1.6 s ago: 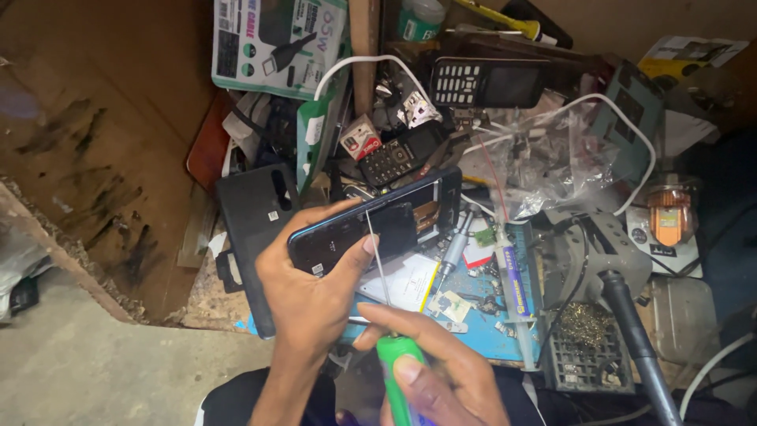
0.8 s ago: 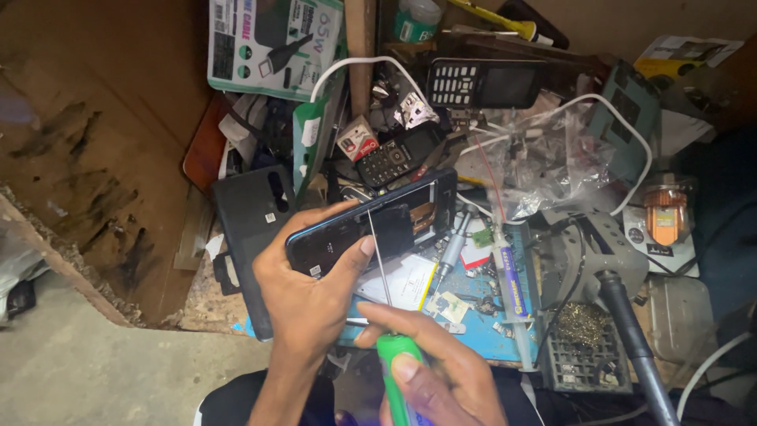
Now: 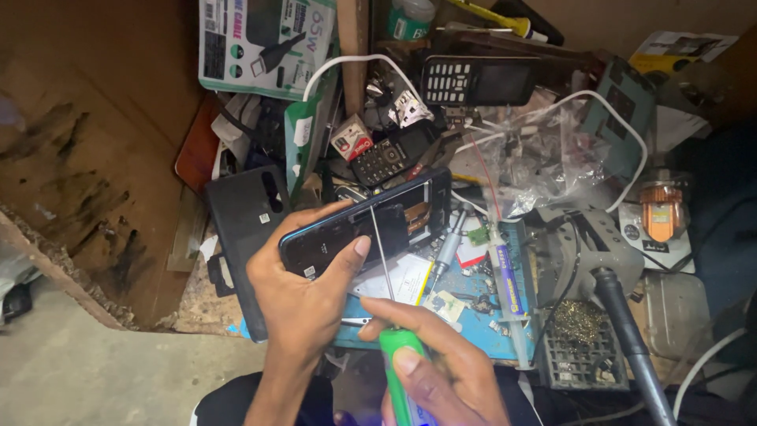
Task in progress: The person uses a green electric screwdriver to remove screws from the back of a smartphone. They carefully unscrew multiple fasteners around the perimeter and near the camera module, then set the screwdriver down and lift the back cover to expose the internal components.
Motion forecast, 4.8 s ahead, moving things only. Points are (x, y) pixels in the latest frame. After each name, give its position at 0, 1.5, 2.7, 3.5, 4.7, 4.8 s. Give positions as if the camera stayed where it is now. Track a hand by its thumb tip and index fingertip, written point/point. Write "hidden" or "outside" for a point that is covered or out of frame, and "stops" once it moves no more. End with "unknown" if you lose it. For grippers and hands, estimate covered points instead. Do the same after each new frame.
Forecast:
green electric screwdriver: (402, 359) (427, 349) (450, 339) (462, 333) stops
right hand: (408, 353)/(374, 307) (431, 345)/(395, 300) (453, 329)/(419, 278) (470, 316)/(432, 272) stops

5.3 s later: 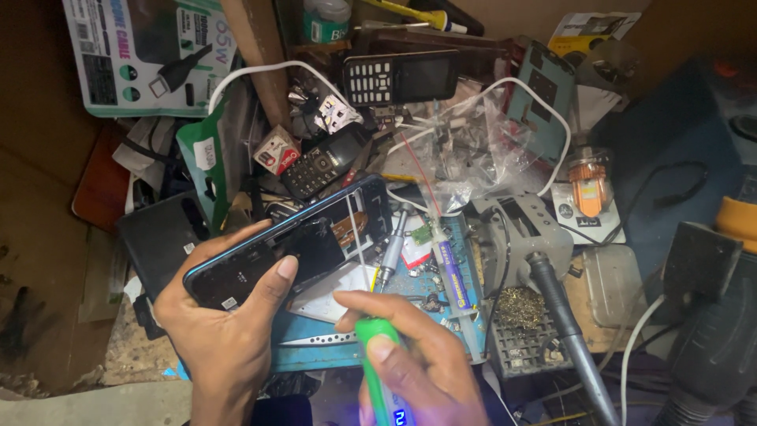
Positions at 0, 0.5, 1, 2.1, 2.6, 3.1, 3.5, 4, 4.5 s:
opened dark smartphone frame with orange flex cable: (290, 246) (289, 246) (290, 247) (286, 224) (338, 220) (382, 246) (346, 268) (330, 283) (347, 272)
green electric screwdriver: (381, 351) (373, 356) (399, 339) (395, 335) (387, 335) (369, 349) (352, 371) (349, 382) (361, 373)
left hand: (291, 260)/(263, 229) (290, 259)/(263, 230) (293, 261)/(266, 233) (173, 260)/(230, 215) (287, 275)/(269, 234) (306, 270)/(327, 263) (263, 261)/(227, 231) (229, 270)/(173, 257) (230, 257)/(208, 248)
right hand: (379, 346)/(345, 301) (373, 356)/(338, 311) (401, 326)/(368, 281) (399, 328)/(381, 270) (383, 347)/(382, 270) (364, 382)/(346, 296) (338, 404)/(320, 327) (337, 419)/(310, 350) (351, 407)/(325, 335)

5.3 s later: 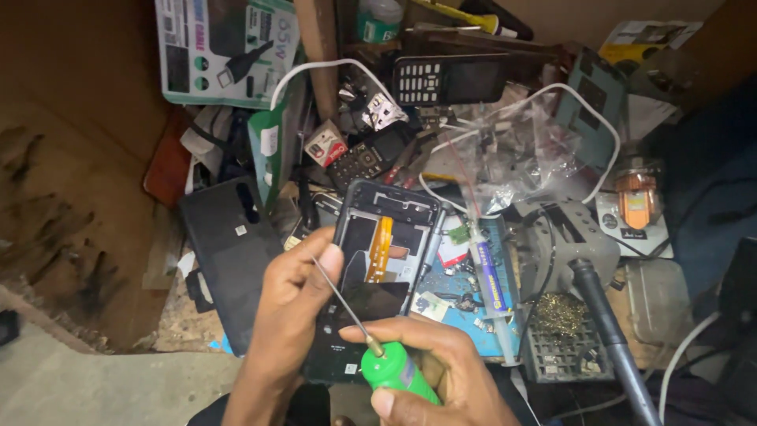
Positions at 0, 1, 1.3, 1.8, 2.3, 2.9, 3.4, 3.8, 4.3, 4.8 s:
opened dark smartphone frame with orange flex cable: (371, 278) (351, 273) (362, 274) (367, 270) (369, 268) (372, 267) (371, 267) (370, 270) (369, 267) (364, 264)
green electric screwdriver: (393, 370) (441, 331) (418, 340) (417, 352) (411, 366) (413, 370) (410, 376) (408, 377) (411, 366) (422, 349)
left hand: (338, 250)/(370, 233) (354, 257)/(317, 217) (368, 264)/(329, 209) (367, 268)/(330, 214) (368, 265)/(334, 206) (371, 270)/(342, 201) (371, 270)/(340, 201) (371, 271)/(339, 200) (368, 263)/(340, 197) (368, 259)/(332, 195)
right hand: (382, 401)/(353, 337) (448, 318)/(456, 242) (430, 341)/(414, 260) (439, 357)/(401, 270) (437, 367)/(390, 290) (438, 379)/(389, 295) (433, 386)/(381, 322) (432, 388)/(379, 322) (430, 369)/(380, 305) (442, 345)/(395, 284)

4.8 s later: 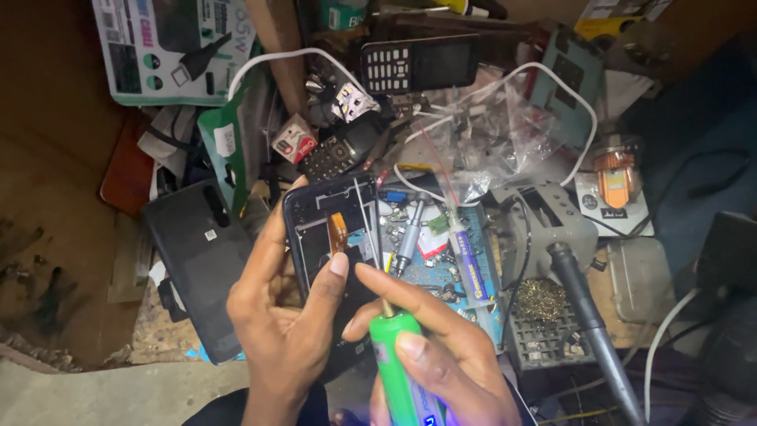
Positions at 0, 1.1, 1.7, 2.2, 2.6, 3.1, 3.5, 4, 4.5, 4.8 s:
green electric screwdriver: (399, 346) (406, 337) (408, 338) (402, 344) (391, 355) (393, 353) (384, 363) (384, 363) (398, 352) (401, 348)
right hand: (415, 341)/(371, 279) (425, 331)/(379, 277) (425, 333)/(377, 279) (427, 340)/(374, 285) (409, 360)/(357, 302) (411, 361)/(357, 303) (398, 366)/(347, 312) (396, 366)/(348, 312) (411, 355)/(366, 298) (414, 349)/(371, 293)

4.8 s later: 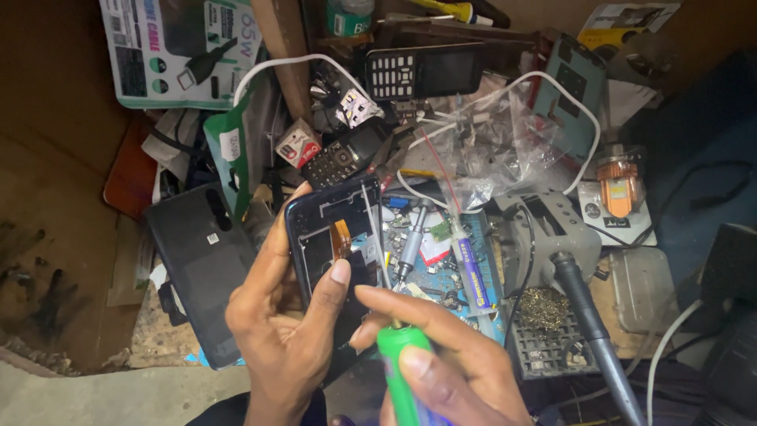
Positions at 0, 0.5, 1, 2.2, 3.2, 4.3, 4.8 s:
opened dark smartphone frame with orange flex cable: (338, 266) (331, 272) (322, 271) (325, 277) (331, 276) stops
left hand: (343, 260)/(300, 194) (332, 259)/(290, 192) (322, 258)/(277, 187) (322, 263)/(281, 186) (327, 265)/(293, 186) stops
right hand: (417, 357)/(374, 299) (428, 347)/(382, 292) (422, 352)/(378, 296) (427, 352)/(382, 296) (425, 357)/(380, 300) (413, 375)/(364, 317) (414, 366)/(367, 310)

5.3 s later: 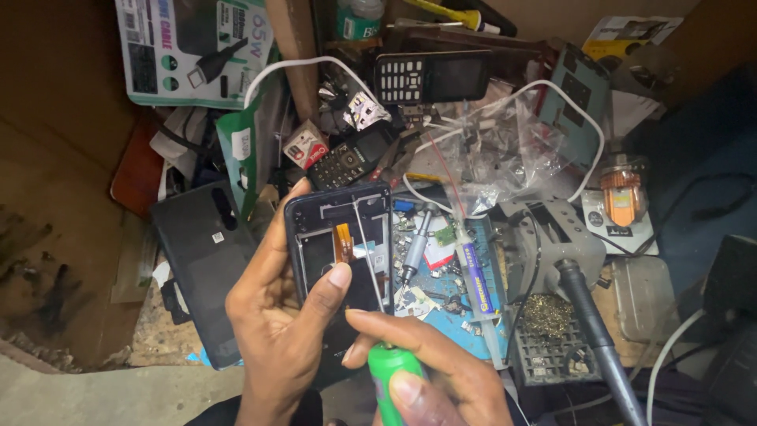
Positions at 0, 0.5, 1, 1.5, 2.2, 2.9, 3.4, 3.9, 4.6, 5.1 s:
opened dark smartphone frame with orange flex cable: (341, 275) (339, 275) (334, 275) (333, 276) (336, 277) (330, 279) (317, 274) (319, 274) (335, 281) (345, 280)
green electric screwdriver: (395, 370) (397, 369) (403, 366) (401, 366) (407, 362) (405, 363) (399, 367) (402, 370) (414, 364) (395, 372)
left hand: (341, 267)/(304, 190) (338, 265)/(298, 190) (335, 264)/(290, 188) (333, 263)/(285, 188) (335, 266)/(291, 191) (329, 264)/(282, 188) (316, 260)/(264, 182) (321, 261)/(270, 182) (335, 268)/(297, 189) (345, 270)/(312, 192)
right hand: (410, 381)/(362, 324) (414, 382)/(367, 323) (417, 373)/(370, 316) (414, 372)/(374, 320) (423, 370)/(378, 316) (420, 367)/(377, 315) (415, 373)/(368, 323) (421, 375)/(370, 325) (431, 369)/(382, 316) (413, 383)/(362, 328)

